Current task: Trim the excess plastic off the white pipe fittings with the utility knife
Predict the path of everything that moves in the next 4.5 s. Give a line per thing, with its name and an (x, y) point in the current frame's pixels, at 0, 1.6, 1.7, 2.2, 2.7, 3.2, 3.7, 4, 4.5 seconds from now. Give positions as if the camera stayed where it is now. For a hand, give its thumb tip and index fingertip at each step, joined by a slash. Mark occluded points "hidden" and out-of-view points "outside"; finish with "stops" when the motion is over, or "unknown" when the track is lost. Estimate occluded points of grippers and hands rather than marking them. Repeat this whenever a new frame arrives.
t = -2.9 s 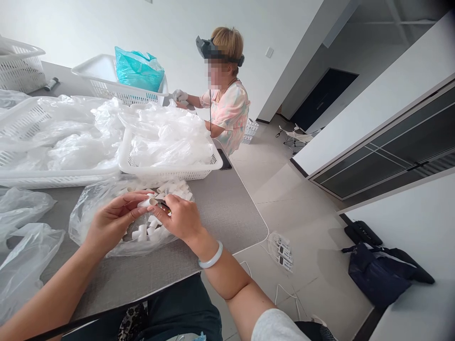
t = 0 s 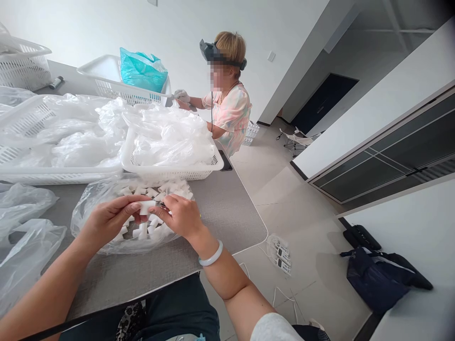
right hand: (144, 210)/(164, 214) (138, 220)/(161, 217) (138, 221)/(160, 217) (142, 213)/(160, 217) (141, 212)/(163, 214) (139, 212)/(163, 214) (147, 208)/(163, 213) (147, 207)/(163, 214) (142, 208)/(165, 212)

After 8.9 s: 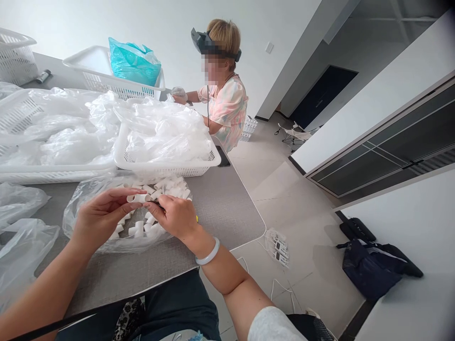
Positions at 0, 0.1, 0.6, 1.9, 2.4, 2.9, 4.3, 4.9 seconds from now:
white pipe fitting: (138, 198) (138, 199) (142, 200) (144, 195) (144, 197) (144, 198) (134, 200) (126, 205)
left hand: (139, 204)/(137, 194) (141, 204)/(136, 196) (145, 206)/(137, 198) (145, 203)/(143, 191) (145, 202)/(143, 193) (144, 202)/(145, 191) (128, 194)/(137, 190) (112, 198)/(133, 198)
right hand: (139, 207)/(159, 214) (142, 206)/(159, 215) (137, 206)/(160, 210) (147, 204)/(162, 210) (142, 204)/(162, 211) (138, 206)/(162, 211) (129, 210)/(153, 207) (115, 223)/(145, 203)

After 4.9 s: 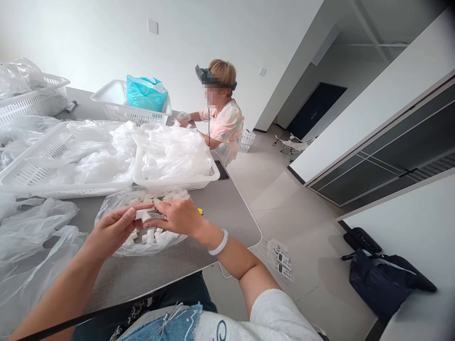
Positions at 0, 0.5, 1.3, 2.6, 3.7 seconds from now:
yellow utility knife: (174, 210) (173, 211) (164, 205) (197, 218) (197, 218)
white pipe fitting: (144, 215) (144, 217) (146, 206) (142, 207) (145, 212)
left hand: (136, 209)/(148, 209) (136, 210)/(147, 210) (144, 214)/(139, 205) (139, 206)/(138, 202) (139, 213)/(140, 215)
right hand: (135, 230)/(157, 213) (132, 233)/(156, 219) (144, 212)/(160, 212) (170, 212)/(170, 208) (138, 217)/(137, 213)

